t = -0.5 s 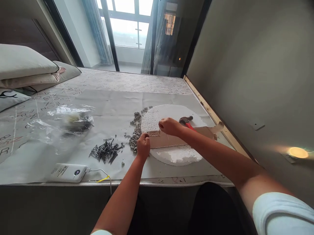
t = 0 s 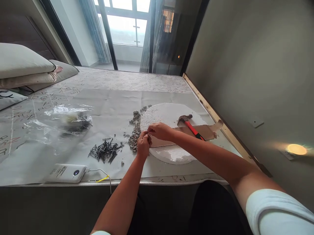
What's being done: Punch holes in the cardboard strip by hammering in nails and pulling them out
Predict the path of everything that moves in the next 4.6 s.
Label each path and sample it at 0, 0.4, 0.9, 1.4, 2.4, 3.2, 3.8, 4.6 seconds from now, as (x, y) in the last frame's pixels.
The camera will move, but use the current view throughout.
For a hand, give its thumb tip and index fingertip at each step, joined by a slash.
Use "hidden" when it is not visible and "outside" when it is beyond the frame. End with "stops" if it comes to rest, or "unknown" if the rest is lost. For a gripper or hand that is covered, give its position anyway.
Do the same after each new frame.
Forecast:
right hand: (150, 131)/(149, 132) (162, 133)/(162, 136) (162, 135)/(161, 137) (161, 134)/(161, 135) (159, 133)/(158, 136) (155, 133)/(154, 134) (154, 140)/(154, 137) (152, 138)/(151, 135)

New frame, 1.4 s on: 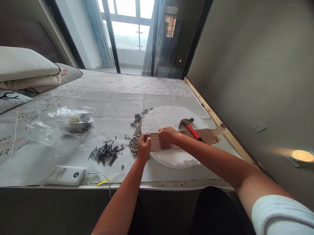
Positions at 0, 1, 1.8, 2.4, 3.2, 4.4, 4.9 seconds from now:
right hand: (163, 137)/(162, 138) (160, 137)/(160, 139) (156, 137)/(155, 137) (155, 143)/(155, 140) (153, 141)/(152, 138) (154, 141)/(153, 138) (155, 141)/(155, 138)

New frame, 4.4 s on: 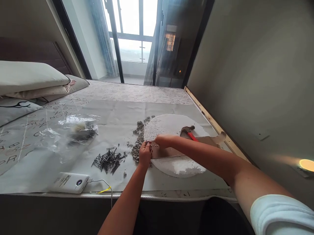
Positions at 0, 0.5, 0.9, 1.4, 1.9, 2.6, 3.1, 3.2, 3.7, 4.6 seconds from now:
right hand: (157, 148)/(156, 145) (159, 148)/(158, 145) (157, 146)/(158, 145) (163, 143)/(159, 145) (160, 147)/(162, 144) (152, 140)/(154, 140) unknown

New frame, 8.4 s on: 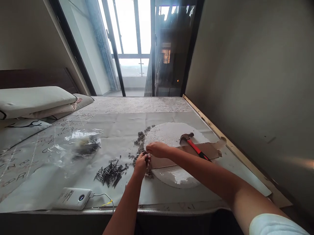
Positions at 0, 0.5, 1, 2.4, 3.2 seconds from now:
left hand: (149, 155)/(148, 153) (146, 155)/(145, 153) (148, 156)/(147, 154) (136, 170)/(136, 170) (138, 186)/(140, 188)
right hand: (149, 150)/(150, 152) (152, 156)/(153, 154) (151, 156)/(152, 152) (180, 232)/(176, 234) outside

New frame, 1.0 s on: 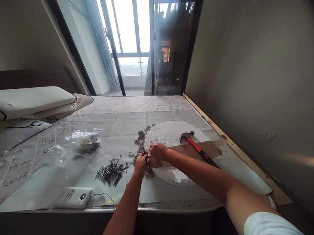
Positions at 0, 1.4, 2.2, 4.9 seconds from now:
left hand: (148, 155)/(147, 153) (137, 169)/(136, 169) (139, 186)/(141, 187) (152, 151)/(152, 153)
right hand: (151, 155)/(152, 151) (181, 230)/(177, 233) outside unknown

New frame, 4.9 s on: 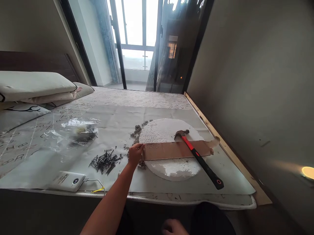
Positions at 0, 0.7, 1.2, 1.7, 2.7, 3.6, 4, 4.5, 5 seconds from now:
claw hammer with red and black handle: (193, 151) (193, 151) (193, 151) (193, 149) (165, 159) (165, 156) (165, 157) (164, 160) (160, 163)

